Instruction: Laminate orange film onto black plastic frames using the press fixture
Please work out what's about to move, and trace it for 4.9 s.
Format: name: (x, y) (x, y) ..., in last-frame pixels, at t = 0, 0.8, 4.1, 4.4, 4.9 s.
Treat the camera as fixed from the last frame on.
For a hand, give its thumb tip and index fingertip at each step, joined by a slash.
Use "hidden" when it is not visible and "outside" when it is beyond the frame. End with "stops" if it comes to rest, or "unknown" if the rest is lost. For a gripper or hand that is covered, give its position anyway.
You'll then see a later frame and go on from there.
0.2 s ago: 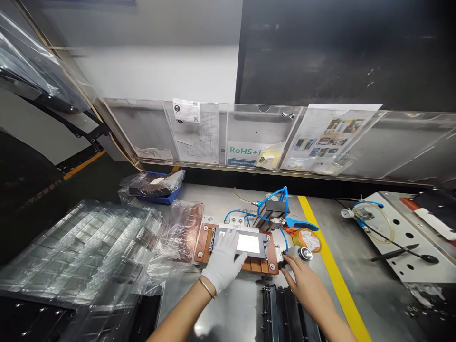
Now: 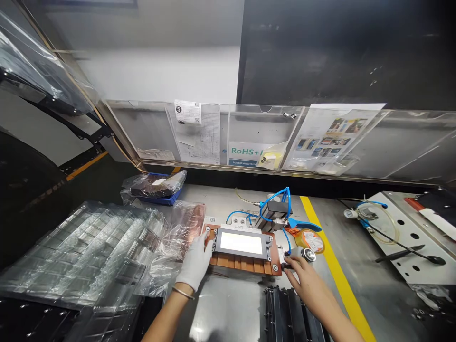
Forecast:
black plastic frame: (242, 243) (240, 306) outside stops
left hand: (214, 241)/(211, 232) (195, 282)/(202, 278) unknown
right hand: (285, 268)/(282, 263) (285, 318)/(274, 310) unknown

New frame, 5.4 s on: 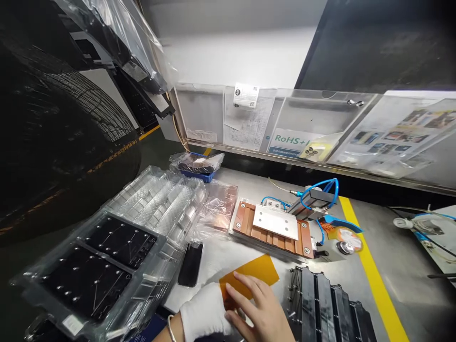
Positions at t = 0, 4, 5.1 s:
orange film sheet: (248, 279) (277, 223) (277, 220)
right hand: (233, 307)/(229, 284) (302, 226)/(306, 240) (297, 220)/(302, 232)

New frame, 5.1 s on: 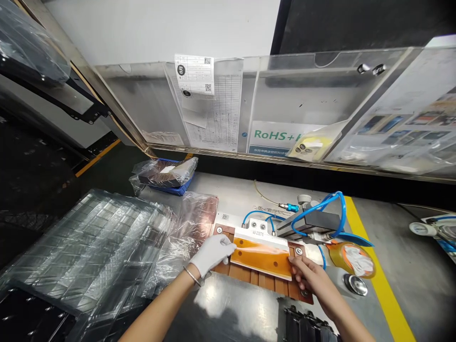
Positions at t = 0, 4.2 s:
black plastic frame: (291, 325) (260, 252)
left hand: (236, 245)/(229, 251) (264, 286)/(269, 275)

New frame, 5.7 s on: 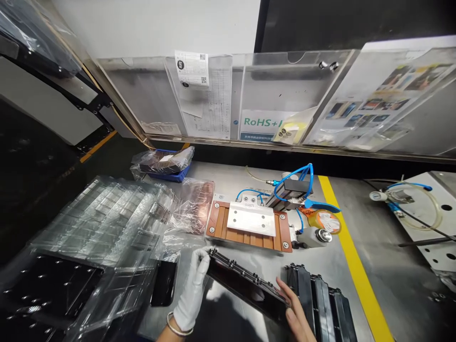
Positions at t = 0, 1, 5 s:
black plastic frame: (248, 287) (246, 279) (127, 228)
left hand: (206, 257)/(211, 255) (252, 315)/(254, 309) unknown
right hand: (289, 303)/(275, 284) (267, 303)/(265, 284) (185, 236)/(185, 233)

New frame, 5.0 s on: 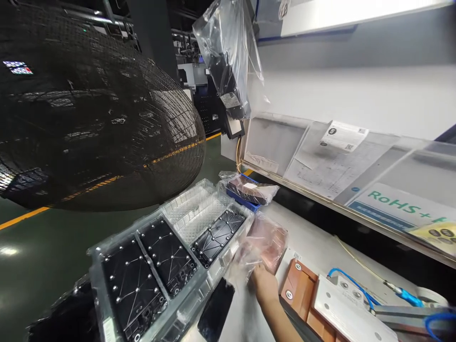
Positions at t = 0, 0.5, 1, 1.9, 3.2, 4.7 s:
orange film sheet: hidden hidden hidden outside outside (391, 321)
stack of orange film sheets: hidden (244, 299) outside outside hidden outside
right hand: (253, 272)/(252, 268) (234, 320)/(230, 316) outside outside outside (404, 341)/outside

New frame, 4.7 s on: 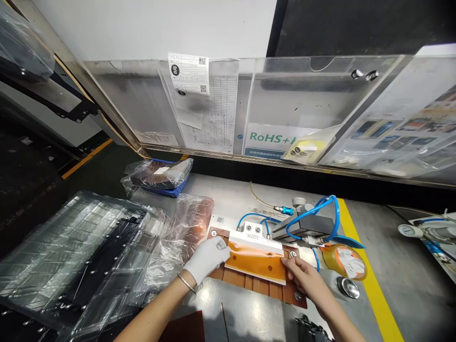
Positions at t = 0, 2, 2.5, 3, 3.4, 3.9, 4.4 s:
black plastic frame: hidden (261, 326) (263, 293) (260, 272) (260, 271) (257, 265) outside
orange film sheet: (256, 262) (273, 302) (273, 302) hidden hidden hidden hidden
left hand: (228, 250)/(222, 253) (251, 318)/(241, 297) (246, 295)/(250, 286) (260, 294)/(265, 280) (268, 284)/(265, 251) (229, 258)/(224, 247) (200, 327)/(204, 308)

